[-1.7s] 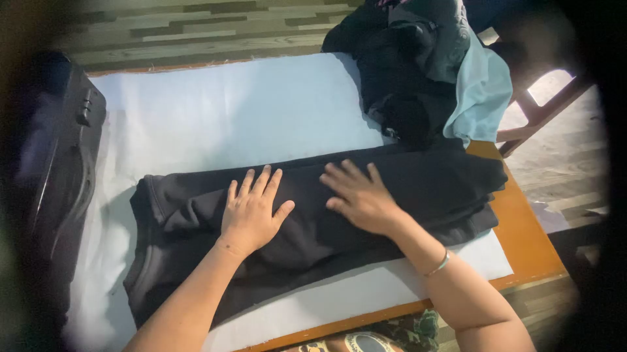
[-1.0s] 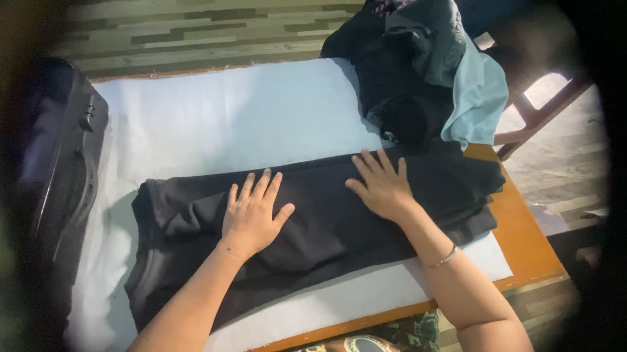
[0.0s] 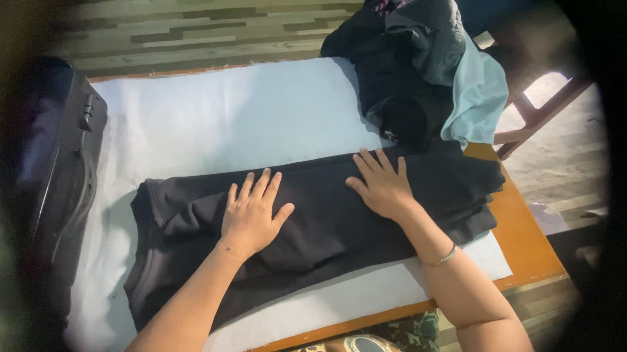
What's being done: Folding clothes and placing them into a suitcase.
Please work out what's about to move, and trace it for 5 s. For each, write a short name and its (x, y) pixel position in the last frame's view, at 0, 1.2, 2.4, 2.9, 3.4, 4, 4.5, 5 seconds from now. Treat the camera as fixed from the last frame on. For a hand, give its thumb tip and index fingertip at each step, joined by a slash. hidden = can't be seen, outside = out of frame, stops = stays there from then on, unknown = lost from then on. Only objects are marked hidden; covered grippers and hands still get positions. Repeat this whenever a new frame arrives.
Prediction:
right hand: (349, 182)/(358, 155) (324, 216)/(322, 183) (342, 190)/(345, 163) (345, 186)/(349, 160) (337, 194)/(340, 167) (347, 185)/(353, 159) stops

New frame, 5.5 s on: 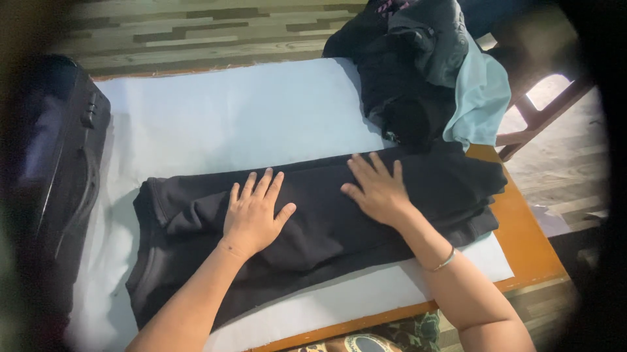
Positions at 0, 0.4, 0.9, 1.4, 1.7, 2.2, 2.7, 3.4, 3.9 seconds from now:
right hand: (345, 188)/(352, 161) (351, 181)/(358, 159) (351, 182)/(359, 157) (351, 182)/(357, 159) (329, 208)/(330, 179) (331, 207)/(330, 177) (333, 205)/(334, 175) (345, 188)/(354, 161) (343, 191)/(351, 163)

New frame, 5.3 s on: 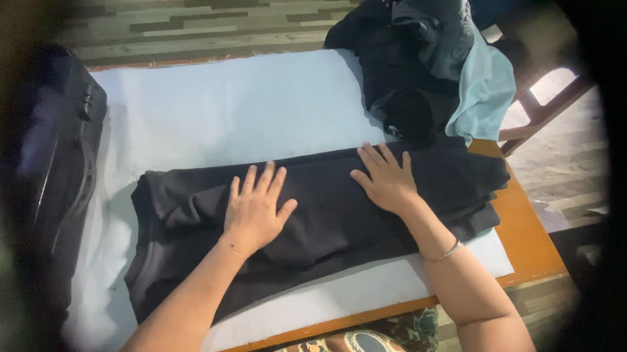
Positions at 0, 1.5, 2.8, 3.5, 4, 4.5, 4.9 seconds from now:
black sweatpants: (310, 221) (281, 215) (275, 219) (264, 219) (267, 218) (273, 213) (275, 214)
left hand: (295, 202)/(281, 167) (451, 215)/(434, 177) (382, 178)/(384, 164) (362, 152)/(347, 147) (356, 161)/(338, 151) (343, 184)/(349, 163) (336, 187)/(343, 164)
right hand: (355, 174)/(362, 149) (449, 164)/(452, 152) (399, 182)/(414, 142) (364, 183)/(371, 172) (369, 187)/(373, 148) (346, 195)/(354, 142) (376, 174)/(388, 139)

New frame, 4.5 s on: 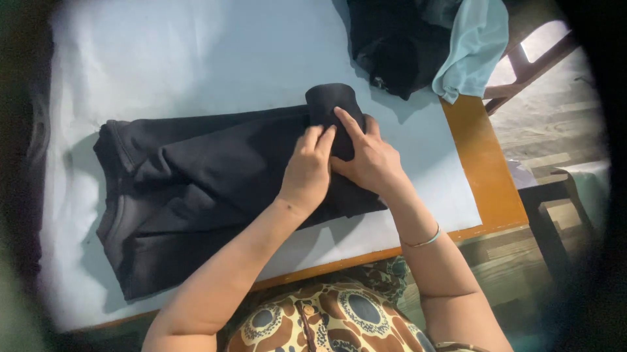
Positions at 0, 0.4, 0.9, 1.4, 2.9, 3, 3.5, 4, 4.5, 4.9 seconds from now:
black sweatpants: (250, 181) (252, 182) (255, 182) (252, 189) (221, 175) (213, 175) (199, 200) (210, 197) (212, 200) (222, 200)
left hand: (326, 151)/(333, 128) (318, 155)/(326, 130) (297, 146)/(294, 153) (281, 154)/(269, 150) (228, 199)/(214, 168) (212, 200)/(197, 169) (200, 234)/(160, 190) (133, 217)/(139, 199) (115, 253)/(126, 225) (164, 217)/(128, 171)
right hand: (328, 163)/(339, 106) (361, 140)/(374, 104) (306, 159)/(322, 108) (280, 178)/(277, 118) (281, 172)/(210, 173) (269, 174)/(195, 174) (226, 190)/(176, 168) (180, 185)/(189, 139) (189, 183)/(194, 143) (199, 190)/(204, 158)

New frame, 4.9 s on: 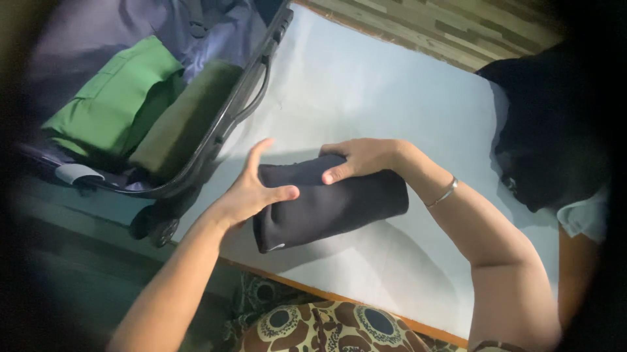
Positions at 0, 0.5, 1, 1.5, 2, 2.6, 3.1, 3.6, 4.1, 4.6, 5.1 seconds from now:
black sweatpants: (330, 200) (342, 227) (348, 237) (360, 235) (210, 17) (231, 27) (232, 32) (251, 22) (251, 30) (231, 33) (242, 35)
left hand: (294, 192)/(272, 145) (329, 224)/(330, 181) (337, 237)/(331, 191) (343, 254)/(346, 191) outside (240, 50)/outside (244, 24)/outside (269, 38)/outside (275, 37)/outside (277, 16)/outside (257, 10)/outside
right hand: (325, 184)/(322, 161) (346, 207)/(327, 179) (350, 218)/(332, 188) (400, 171)/(374, 132) (451, 165)/(437, 147) (448, 167)/(437, 148) (443, 167)/(433, 151) (436, 169)/(431, 154) (390, 177)/(406, 153) stops

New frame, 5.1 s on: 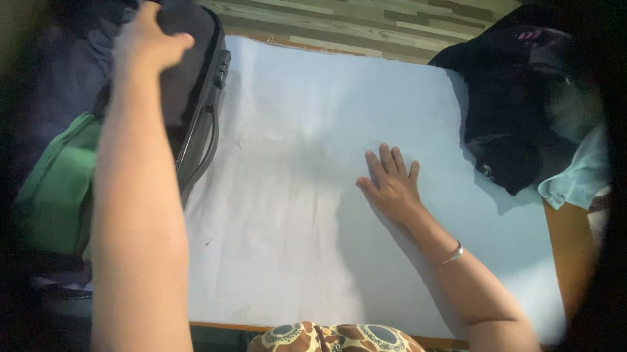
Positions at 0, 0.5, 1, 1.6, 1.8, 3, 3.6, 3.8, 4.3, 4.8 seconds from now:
black sweatpants: (181, 68) (163, 61) (173, 70) (173, 70) (171, 72) (180, 75) (174, 36) stops
gray garment: (572, 100) (572, 100) (572, 100) (572, 100) (572, 100) (572, 100) (572, 100) (572, 100) (578, 77) outside
left hand: (189, 42)/(155, 3) (121, 35)/(110, 23) (173, 16)/(124, 24) (194, 47)/outside (183, 47)/outside (204, 60)/outside (214, 59)/(197, 27) (209, 80)/(195, 44) (204, 87)/(196, 62) (205, 90)/(198, 66)
right hand: (360, 181)/(371, 153) (358, 180)/(370, 154) (359, 183)/(371, 155) (359, 184)/(369, 156) (359, 183)/(370, 155) (359, 180)/(370, 151) (380, 166)/(383, 139) (488, 112)/(504, 92) (548, 103)/(582, 92) outside

